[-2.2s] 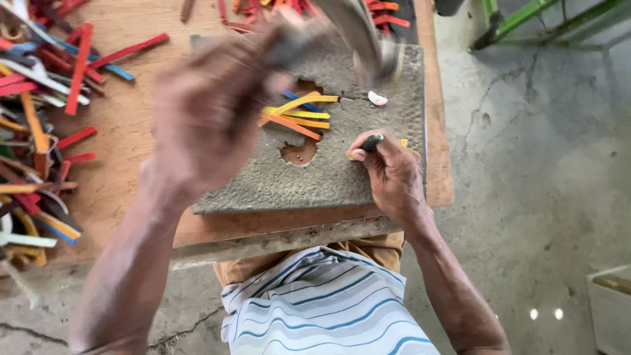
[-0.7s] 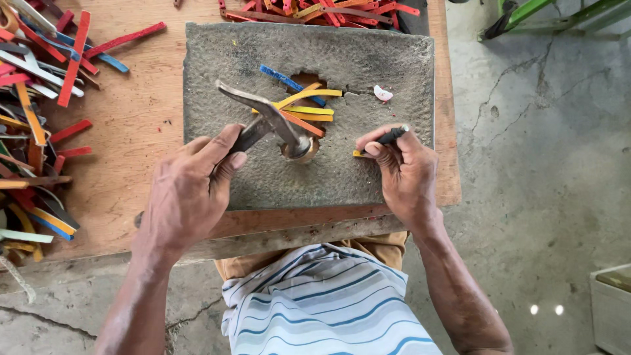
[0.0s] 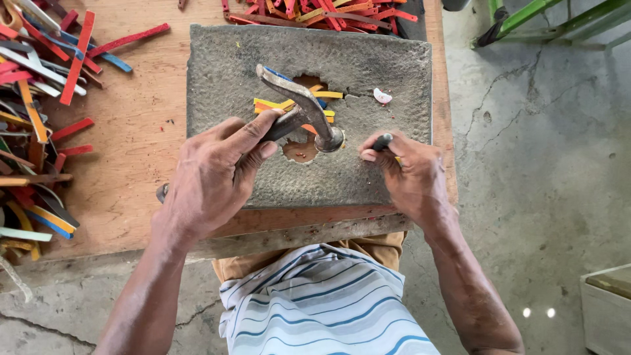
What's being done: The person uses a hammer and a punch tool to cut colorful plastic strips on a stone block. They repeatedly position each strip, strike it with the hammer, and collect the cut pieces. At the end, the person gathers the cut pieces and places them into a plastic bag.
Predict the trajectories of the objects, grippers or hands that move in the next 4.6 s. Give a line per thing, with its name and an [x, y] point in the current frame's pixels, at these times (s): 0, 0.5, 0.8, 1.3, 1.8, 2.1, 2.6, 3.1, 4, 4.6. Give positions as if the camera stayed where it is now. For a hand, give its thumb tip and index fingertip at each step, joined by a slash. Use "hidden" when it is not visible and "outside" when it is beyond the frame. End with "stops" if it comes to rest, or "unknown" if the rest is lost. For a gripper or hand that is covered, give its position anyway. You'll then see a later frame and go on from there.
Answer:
metal hammer: [271, 130] [355, 95] [380, 56] [337, 95] [250, 149] [229, 159] stops
black punch tool: [381, 143] [385, 144] [388, 141] [391, 143] [398, 137] [414, 137] [457, 161] [442, 157] [429, 153] [401, 147]
yellow strip: [396, 160] [397, 148] [399, 148] [398, 153] [383, 155] [386, 154] [405, 85] [336, 27] stops
yellow strip: [314, 95] [314, 95] [314, 95] [314, 95] [314, 95] [314, 95] [334, 83] [356, 71] [390, 161] [383, 153]
left hand: [273, 147]/[278, 108] [331, 122]/[350, 72] [354, 94]/[405, 47] [321, 113]/[327, 71] [251, 162]/[239, 147] [347, 164]/[346, 157] [349, 95]/[358, 94] [328, 81]/[322, 81] [372, 167]/[377, 122] [352, 178]/[366, 118]
right hand: [365, 153]/[363, 149] [369, 150]/[369, 148] [369, 148]/[370, 148] [373, 148]/[376, 151] [382, 141]/[379, 142] [402, 142]/[396, 137] [444, 161]/[443, 152] [427, 157]/[427, 150] [413, 152]/[410, 150] [384, 151]/[385, 143]

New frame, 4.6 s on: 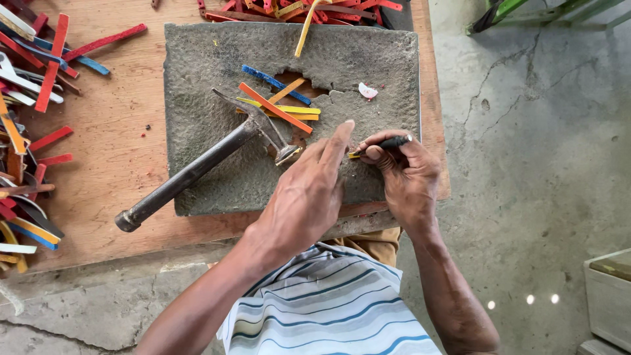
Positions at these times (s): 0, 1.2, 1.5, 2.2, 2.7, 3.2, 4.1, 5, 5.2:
metal hammer: [207, 162] [221, 148] [223, 148] [299, 110] [316, 103] [231, 109] [208, 157] stops
black punch tool: [385, 145] [380, 142] [372, 149] [370, 141] [373, 143] [386, 134] [362, 143] [427, 138] [439, 141]
yellow strip: [363, 155] [358, 154] [356, 154] hidden hidden [361, 151] [356, 152] [356, 123] [391, 166]
left hand: [336, 179]/[346, 118] [219, 166]/[204, 152] [225, 167]/[209, 149] [297, 123]/[349, 84] [300, 128]/[354, 87] [222, 126]/[211, 135] [321, 174]/[335, 160] [340, 149]/[339, 141] [385, 173]/[378, 170]
right hand: [368, 151]/[370, 142] [361, 146]/[361, 142] [353, 152]/[359, 147] [348, 149]/[350, 145] [356, 148]/[359, 146] [369, 138]/[364, 136] [360, 155]/[368, 147] [430, 144]/[399, 141] [435, 147]/[410, 144]

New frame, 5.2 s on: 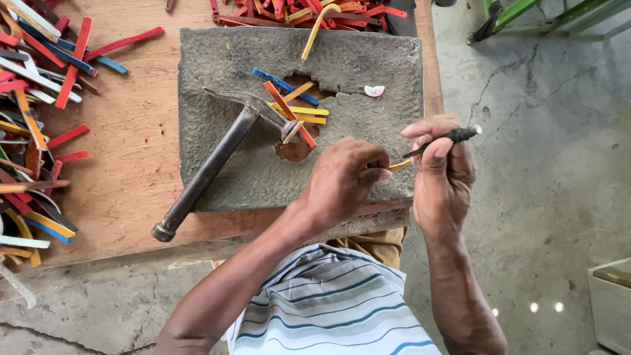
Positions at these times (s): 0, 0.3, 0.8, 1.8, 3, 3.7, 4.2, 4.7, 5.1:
metal hammer: [218, 158] [218, 158] [218, 158] [218, 158] [241, 132] outside [272, 105] [224, 149] [222, 151]
black punch tool: [444, 141] [420, 141] [405, 151] [391, 151] [386, 151] [382, 150] [388, 150] [398, 146] [440, 147]
yellow strip: [396, 167] [388, 164] [374, 161] [384, 151] [407, 157] [412, 157] [407, 155] [397, 152] [397, 161]
left hand: [390, 174]/[384, 170] [376, 163]/[376, 155] [352, 172]/[361, 159] [338, 177]/[345, 148] [244, 154]/[234, 140] [324, 102]/[360, 57] [269, 126]/[266, 91] [262, 137]/[254, 122] [374, 165]/[380, 155]
right hand: [440, 147]/[415, 145] [401, 145]/[399, 138] [383, 154]/[394, 144] [370, 155]/[375, 149] [366, 159]/[366, 153] [366, 156]/[367, 156] [368, 153]/[372, 152] [381, 149]/[379, 150] [425, 147]/[424, 141]

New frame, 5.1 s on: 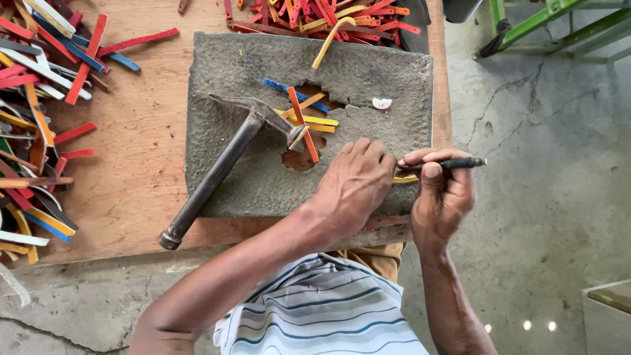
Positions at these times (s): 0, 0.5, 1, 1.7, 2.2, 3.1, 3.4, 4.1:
black punch tool: [444, 165] [423, 169] [423, 165] [443, 179] [452, 173] [396, 163] [392, 163] [388, 166]
yellow strip: [402, 179] [368, 39] stops
blue strip: [297, 96] [297, 96] [298, 55] [400, 176] [402, 158] [368, 172] stops
left hand: [377, 179]/[384, 169] [282, 73]/[291, 75] [256, 53]/[260, 60] [355, 183]/[374, 173] [361, 179]/[375, 166] [334, 199]/[355, 172] [339, 199]/[355, 171] [230, 187]/[206, 166]
right hand: [430, 164]/[429, 158] [402, 174]/[407, 163] [403, 170]/[405, 160] [426, 181]/[427, 174] [430, 176]/[432, 164] [375, 166]/[376, 161] [372, 167]/[375, 162] [370, 172]/[370, 165]

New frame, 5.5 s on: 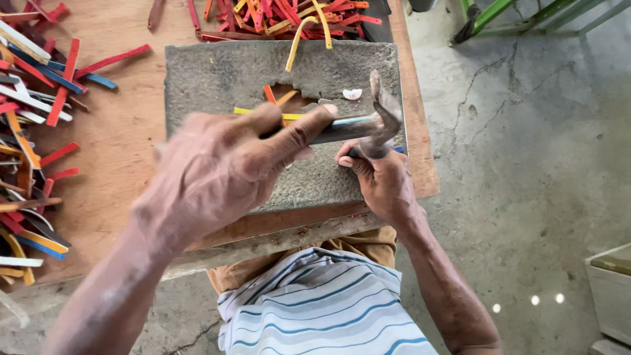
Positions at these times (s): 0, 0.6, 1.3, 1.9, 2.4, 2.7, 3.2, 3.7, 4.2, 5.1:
metal hammer: [311, 131] [235, 126] [221, 149] [221, 149] [221, 149] [221, 149] [221, 149] [222, 144] [219, 139] [305, 101]
black punch tool: [359, 152] [377, 144] [376, 141] [401, 134] [412, 149] [384, 150] [376, 149] [366, 149] [367, 147] [361, 146]
blue strip: [397, 150] [349, 162] [354, 161] [378, 138] [370, 160] [354, 157] [350, 158] [344, 158] [345, 160] [370, 153]
left hand: [294, 149]/[324, 110] [233, 147]/[221, 122] [331, 163]/[338, 151] [376, 179]/[359, 156] [355, 164]/[349, 155] [344, 165]/[342, 155] [312, 165]/[311, 152] [236, 160]/[211, 137] [227, 150]/[210, 139] [279, 119]/[293, 75]
right hand: [341, 158]/[344, 154] [357, 149]/[357, 147] [355, 148]/[358, 142] [383, 136]/[385, 127] [394, 155]/[396, 146] [364, 158]/[366, 149] [355, 157]/[355, 149] [346, 156]/[348, 150] [350, 151]/[348, 149] [344, 153]/[347, 149]

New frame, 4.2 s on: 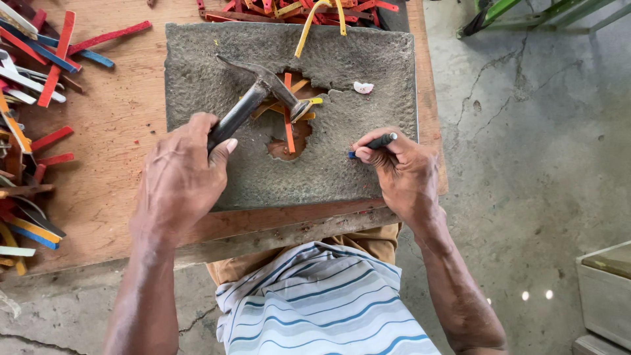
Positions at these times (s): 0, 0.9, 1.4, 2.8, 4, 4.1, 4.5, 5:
metal hammer: [222, 130] [321, 93] [318, 126] [238, 115] [304, 1] outside [303, 3] [266, 98]
black punch tool: [379, 142] [372, 141] [369, 144] [374, 135] [370, 136] [372, 137] [366, 135] [380, 135]
blue strip: [355, 155] [381, 148] [412, 140] [356, 154] [355, 155] [357, 157] [381, 146] [383, 147]
left hand: [232, 143]/[213, 130] [294, 112]/[313, 65] [286, 136]/[337, 104] [243, 130]/[226, 110] [235, 40]/outside [270, 42]/outside [267, 67]/[312, 5] [260, 124]/[260, 80]

